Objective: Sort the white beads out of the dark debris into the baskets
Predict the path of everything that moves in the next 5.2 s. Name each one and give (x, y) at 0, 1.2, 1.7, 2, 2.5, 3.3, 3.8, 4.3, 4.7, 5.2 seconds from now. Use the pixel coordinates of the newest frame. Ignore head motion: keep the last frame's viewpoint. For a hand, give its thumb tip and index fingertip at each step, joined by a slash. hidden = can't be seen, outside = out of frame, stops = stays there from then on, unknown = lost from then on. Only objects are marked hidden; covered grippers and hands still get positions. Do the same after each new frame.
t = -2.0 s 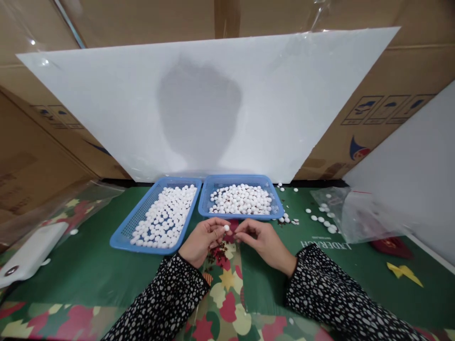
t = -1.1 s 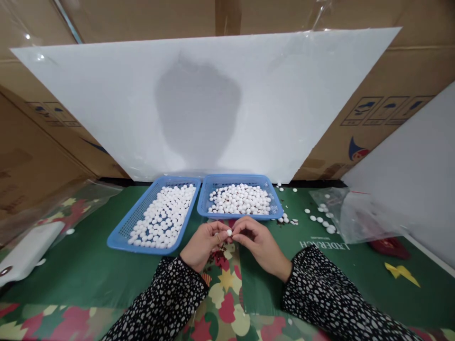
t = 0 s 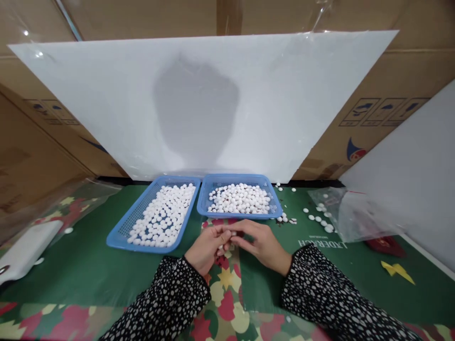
white bead: hidden hidden hidden hidden hidden (212, 222) (223, 224) (226, 228) stops
left hand: (234, 227)/(234, 235) (228, 223)/(228, 224) (233, 230)/(232, 231) (233, 232)/(233, 234) (234, 234)/(229, 229) (220, 221)/(213, 219) (226, 224)/(224, 219) (229, 228)/(226, 225) (229, 229)/(227, 227) (230, 230)/(228, 230)
right hand: (235, 235)/(228, 227) (239, 232)/(238, 236) (235, 234)/(236, 236) (234, 234)/(238, 236) (234, 234)/(226, 235) (227, 244)/(223, 246) (232, 229)/(233, 230) (232, 229)/(233, 233) (231, 230)/(233, 232) (231, 231)/(231, 227)

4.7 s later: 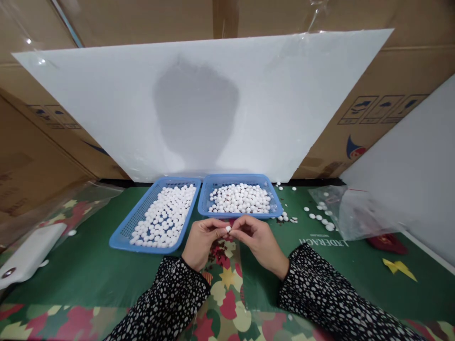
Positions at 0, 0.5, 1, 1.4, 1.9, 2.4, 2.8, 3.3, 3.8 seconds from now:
handful of white beads: hidden hidden hidden hidden hidden (158, 213) (193, 219) (219, 235) (215, 232)
left hand: (230, 229)/(228, 227) (231, 230)/(229, 230) (164, 234)/(161, 226) (170, 233)/(176, 220) (172, 219)/(176, 219) (171, 206)/(162, 210) (202, 215)/(198, 215) (223, 226)/(222, 228) (222, 226)/(221, 228)
right hand: (232, 230)/(234, 232) (232, 231)/(232, 227) (240, 193)/(234, 185) (225, 246)/(220, 246) (224, 244)/(221, 247) (224, 249)/(223, 248) (230, 245)/(232, 248) (232, 235)/(239, 233) (230, 234)/(231, 234)

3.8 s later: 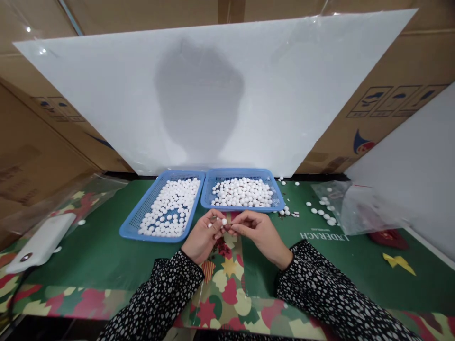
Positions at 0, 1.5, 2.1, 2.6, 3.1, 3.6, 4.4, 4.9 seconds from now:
handful of white beads: (218, 224) (211, 225) (208, 223) (209, 222) (212, 221) (215, 228) (208, 221) (211, 222)
left hand: (224, 218)/(223, 220) (217, 212)/(216, 216) (214, 212)/(213, 212) (214, 212)/(214, 214) (218, 215)/(218, 216) (222, 218)/(219, 225) (215, 213)/(215, 216) (219, 216)/(220, 220)
right hand: (232, 226)/(233, 226) (235, 221)/(235, 219) (230, 227)/(224, 231) (226, 230)/(221, 234) (227, 221)/(225, 225) (225, 222)/(226, 227) (228, 231)/(229, 235) (230, 248)/(228, 253)

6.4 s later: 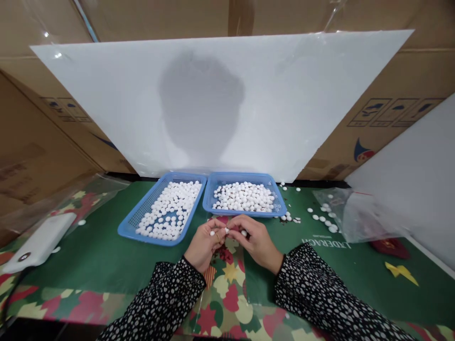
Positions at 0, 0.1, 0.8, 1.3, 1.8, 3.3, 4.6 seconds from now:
handful of white beads: (213, 233) (212, 234) (205, 228) (212, 224) (217, 224) hidden hidden
left hand: (229, 228)/(225, 230) (229, 228)/(225, 231) (209, 209)/(213, 220) (216, 215)/(217, 223) (221, 221)/(221, 221) (227, 228)/(220, 230) (221, 221)/(218, 228)
right hand: (230, 232)/(228, 230) (230, 232)/(228, 231) (227, 199)/(224, 199) (224, 239)/(224, 247) (228, 244)/(225, 246) (224, 232)/(225, 230) (221, 227)/(216, 228)

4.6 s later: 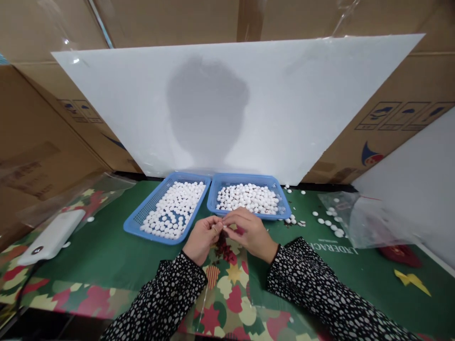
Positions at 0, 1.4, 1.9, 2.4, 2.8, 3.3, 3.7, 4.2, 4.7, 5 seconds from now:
white bead: hidden (225, 224) (227, 229) (231, 248) (235, 265) (241, 253) hidden hidden hidden hidden
left hand: (225, 221)/(222, 228) (228, 224)/(225, 223) (230, 228)/(226, 229) (230, 227)/(223, 229) (219, 229)/(221, 223) (228, 225)/(222, 225) (229, 226)/(226, 224) (235, 229)/(232, 229) (236, 230)/(228, 231) (234, 228)/(226, 230)
right hand: (226, 227)/(221, 227) (234, 228)/(234, 231) (231, 231)/(232, 233) (233, 229)/(227, 228) (241, 237)/(236, 239) (243, 258)/(240, 252) (232, 260)/(235, 260) (245, 224)/(246, 226) (237, 225)/(234, 228) (237, 228)/(232, 226)

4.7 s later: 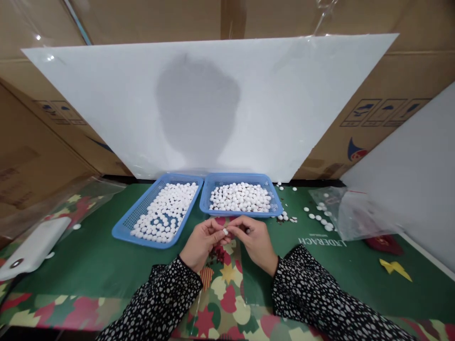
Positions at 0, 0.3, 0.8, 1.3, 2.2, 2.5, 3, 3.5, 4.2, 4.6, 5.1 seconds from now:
handful of white beads: hidden hidden hidden hidden (179, 206) (162, 203) (157, 205) (165, 204) (221, 222) (222, 223) (222, 228)
white bead: hidden hidden hidden hidden hidden hidden hidden hidden (229, 221) (231, 223) (233, 230)
left hand: (229, 231)/(221, 232) (227, 229)/(218, 231) (226, 228)/(219, 230) (174, 222)/(170, 215) (184, 209)/(182, 208) (174, 204)/(170, 204) (165, 195)/(161, 197) (174, 195)/(175, 194) (229, 218)/(230, 222) (233, 220)/(232, 225) (237, 227)/(234, 231)
right hand: (229, 226)/(227, 229) (230, 229)/(224, 227) (223, 232)/(224, 228) (232, 209)/(230, 208) (224, 252)/(223, 256) (225, 255)/(223, 257) (229, 252)/(221, 257) (227, 268)/(226, 269) (239, 227)/(239, 226) (236, 228)/(236, 228) (235, 231)/(238, 225)

